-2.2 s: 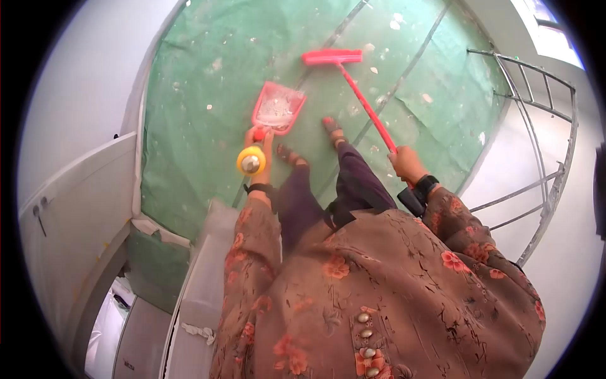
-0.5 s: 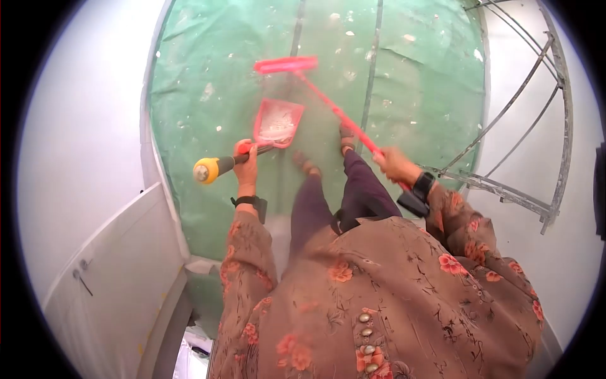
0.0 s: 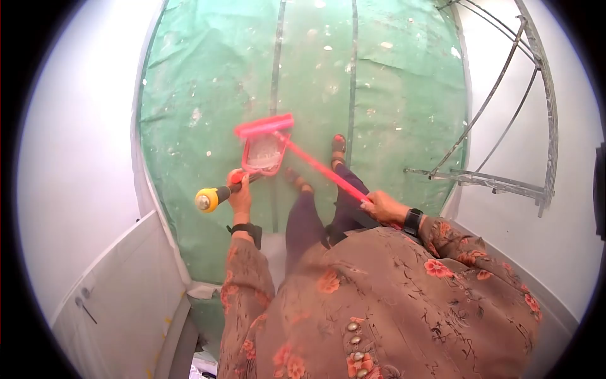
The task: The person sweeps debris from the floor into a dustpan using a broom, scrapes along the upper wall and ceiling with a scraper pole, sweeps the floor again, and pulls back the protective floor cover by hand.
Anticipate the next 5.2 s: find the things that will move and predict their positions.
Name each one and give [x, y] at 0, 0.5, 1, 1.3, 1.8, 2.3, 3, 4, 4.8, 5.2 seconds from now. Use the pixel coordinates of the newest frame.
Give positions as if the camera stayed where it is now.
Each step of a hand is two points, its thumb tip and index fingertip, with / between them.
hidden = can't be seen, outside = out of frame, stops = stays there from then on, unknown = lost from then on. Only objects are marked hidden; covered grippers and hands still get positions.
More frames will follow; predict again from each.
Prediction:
red broom: [297, 151] [373, 51] [359, 91] [397, 77] [413, 97] [406, 115] [420, 147] [405, 199] [375, 179] [358, 166]
red long-handled dustpan: [263, 154] [299, 123] [327, 102] [336, 101] [336, 114] [316, 139] [327, 147] [314, 168] [321, 170] [314, 174]
scraper pole with yellow and black grip: [226, 191] [250, 172] [276, 130] [280, 135] [269, 152] [242, 174] [241, 173] [233, 169] [238, 166] [230, 170]
left hand: [247, 173]/[243, 169] [276, 148]/[271, 143] [302, 117]/[298, 111] [308, 121]/[304, 115] [299, 136]/[296, 130] [277, 159]/[275, 152] [280, 161]/[279, 154] [271, 169]/[271, 161] [276, 169]/[278, 161] [270, 173]/[272, 165]
right hand: [362, 202]/[368, 204] [392, 93]/[398, 100] [411, 154]/[414, 160] [425, 148]/[425, 155] [423, 150]/[424, 157] [409, 169]/[409, 177] [420, 209]/[418, 217] [385, 246]/[380, 250] [358, 241]/[354, 247] [367, 232]/[369, 233]

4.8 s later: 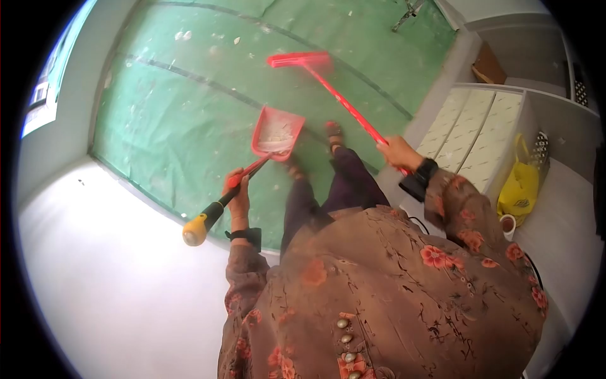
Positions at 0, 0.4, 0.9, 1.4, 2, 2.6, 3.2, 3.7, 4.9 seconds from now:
red broom: [323, 82] [310, 89] [345, 91] [337, 107] [321, 131] [335, 137] [347, 127] [317, 162] [443, 82]
red long-handled dustpan: [276, 134] [275, 142] [275, 137] [285, 126] [287, 128] [285, 134] [290, 142] [280, 147] [325, 103]
scraper pole with yellow and black grip: [222, 203] [220, 211] [225, 199] [244, 152] [254, 129] [256, 128] [246, 160] [235, 160] [245, 111]
left hand: [246, 174]/[241, 168] [246, 180]/[241, 174] [251, 171]/[246, 163] [268, 140]/[263, 134] [274, 134]/[269, 127] [274, 137]/[269, 131] [271, 153]/[268, 147] [259, 155]/[257, 149] [284, 107]/[281, 102]
right hand: [377, 142]/[382, 149] [384, 123]/[390, 120] [418, 151]/[423, 155] [389, 177]/[392, 182] [356, 203]/[361, 208] [355, 211]/[359, 216] [365, 202]/[368, 204] [339, 247]/[342, 250] [432, 134]/[431, 140]

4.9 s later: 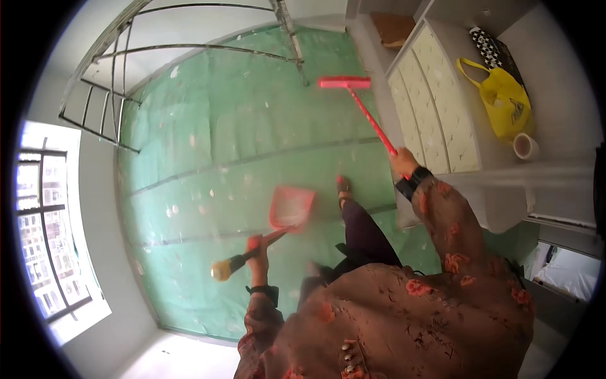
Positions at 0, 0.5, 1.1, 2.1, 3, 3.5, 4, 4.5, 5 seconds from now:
red broom: [359, 102] [357, 79] [348, 37] [337, 12] [346, 13] [342, 11] [326, 23] [340, 24] [346, 48]
red long-handled dustpan: [291, 209] [308, 136] [303, 98] [301, 79] [301, 79] [298, 80] [301, 78] [300, 82] [299, 87]
scraper pole with yellow and black grip: [241, 259] [248, 196] [251, 145] [267, 121] [267, 121] [265, 123] [263, 118] [262, 124] [263, 128]
left hand: [264, 237]/[260, 234] [279, 169]/[275, 166] [278, 125]/[274, 121] [286, 105]/[282, 100] [285, 104]/[281, 101] [284, 106]/[280, 102] [283, 103]/[280, 98] [282, 106]/[278, 104] [284, 109]/[279, 107]
right hand: [389, 152]/[394, 156] [385, 117]/[387, 120] [383, 70]/[384, 73] [374, 29]/[376, 32] [377, 29]/[379, 33] [387, 28]/[386, 29] [361, 40]/[362, 43] [393, 43]/[392, 46] [395, 70]/[395, 74]

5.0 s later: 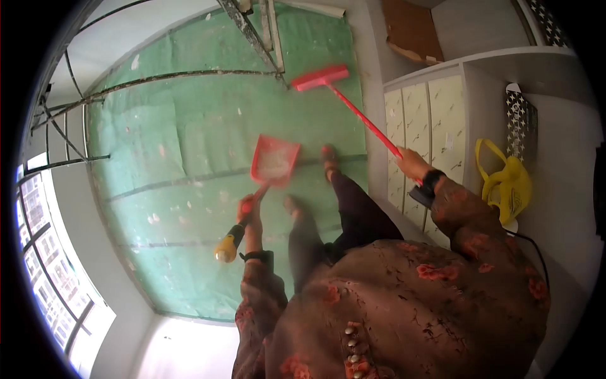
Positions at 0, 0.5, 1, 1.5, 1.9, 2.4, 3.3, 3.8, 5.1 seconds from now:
red broom: [343, 99] [342, 130] [320, 190] [319, 201] [333, 173] [323, 217] [306, 200] [260, 239] [153, 115]
red long-handled dustpan: [275, 161] [273, 187] [272, 203] [278, 203] [285, 205] [286, 207] [253, 221] [232, 227] [178, 203]
scraper pole with yellow and black grip: [239, 230] [234, 241] [240, 227] [244, 231] [249, 231] [245, 235] [236, 228] [227, 247] [182, 266]
left hand: [257, 199]/[252, 194] [256, 216]/[251, 211] [259, 217]/[256, 211] [267, 219]/[262, 213] [272, 218]/[267, 213] [271, 221]/[266, 216] [244, 229]/[240, 223] [232, 240]/[227, 234] [184, 238]/[179, 235]
right hand: [399, 156]/[396, 155] [390, 194]/[388, 193] [363, 259]/[364, 256] [351, 264]/[349, 261] [366, 238]/[365, 233] [373, 281]/[371, 274] [331, 264]/[332, 261] [308, 302]/[307, 292] [197, 132]/[197, 130]

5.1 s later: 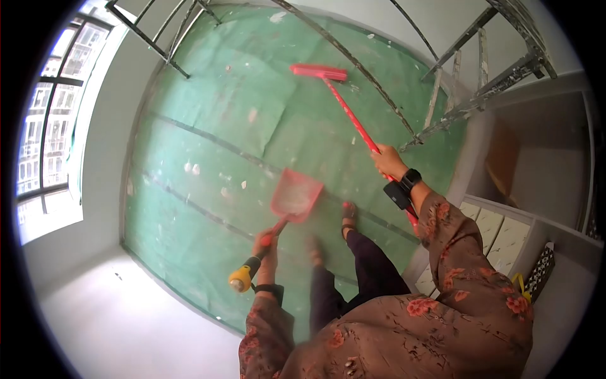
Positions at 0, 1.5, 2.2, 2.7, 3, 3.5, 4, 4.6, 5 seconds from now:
red broom: [335, 94] [356, 254] [363, 295] [328, 298] [284, 276] [192, 176] [115, 142] [108, 99] [125, 81]
red long-handled dustpan: [295, 197] [276, 256] [286, 300] [219, 298] [181, 284] [148, 246] [124, 217] [105, 182] [100, 168]
scraper pole with yellow and black grip: [254, 262] [251, 255] [237, 287] [182, 283] [160, 278] [132, 275] [113, 261] [95, 232] [85, 222]
left hand: [277, 235]/[272, 229] [264, 260]/[260, 254] [261, 295]/[257, 291] [200, 293]/[198, 287] [171, 283]/[168, 279] [139, 263]/[138, 263] [117, 243]/[116, 243] [100, 212]/[99, 212] [93, 199]/[93, 200]
right hand: [372, 152]/[369, 148] [372, 329]/[375, 324] [381, 343]/[383, 340] [343, 325]/[348, 323] [303, 304]/[311, 301] [259, 227]/[267, 222] [147, 151]/[152, 154] [120, 106]/[122, 108] [131, 93]/[134, 91]

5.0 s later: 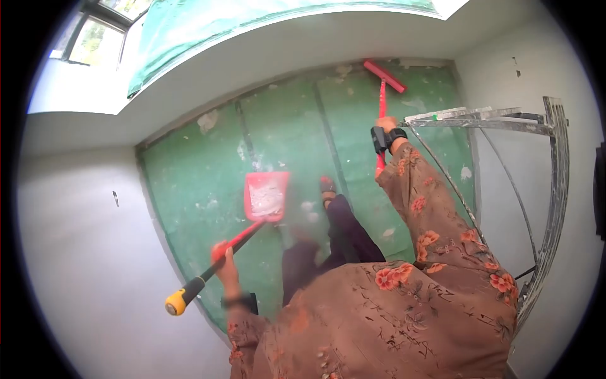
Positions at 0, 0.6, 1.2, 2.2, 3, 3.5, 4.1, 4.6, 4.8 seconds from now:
red broom: [383, 93] [333, 111] [295, 120] [239, 122] [283, 113] [297, 122] [279, 171] [298, 150] [295, 182]
red long-handled dustpan: [266, 197] [256, 187] [242, 189] [232, 203] [251, 181] [259, 174] [261, 175] [257, 182] [254, 193]
scraper pole with yellow and black grip: [202, 280] [195, 253] [196, 246] [198, 266] [204, 237] [221, 207] [230, 201] [235, 219] [237, 230]
left hand: [230, 246]/[225, 242] [223, 225]/[218, 220] [218, 221]/[214, 218] [215, 239]/[210, 234] [228, 212]/[224, 207] [241, 191]/[237, 188] [248, 187]/[242, 184] [249, 201]/[243, 199] [250, 208]/[245, 205]
right hand: [375, 126]/[378, 125] [363, 167]/[366, 174] [334, 176]/[339, 182] [287, 156]/[295, 161] [321, 160]/[329, 166] [349, 184]/[355, 188] [357, 232]/[360, 237] [363, 204]/[370, 201] [371, 230]/[379, 229]

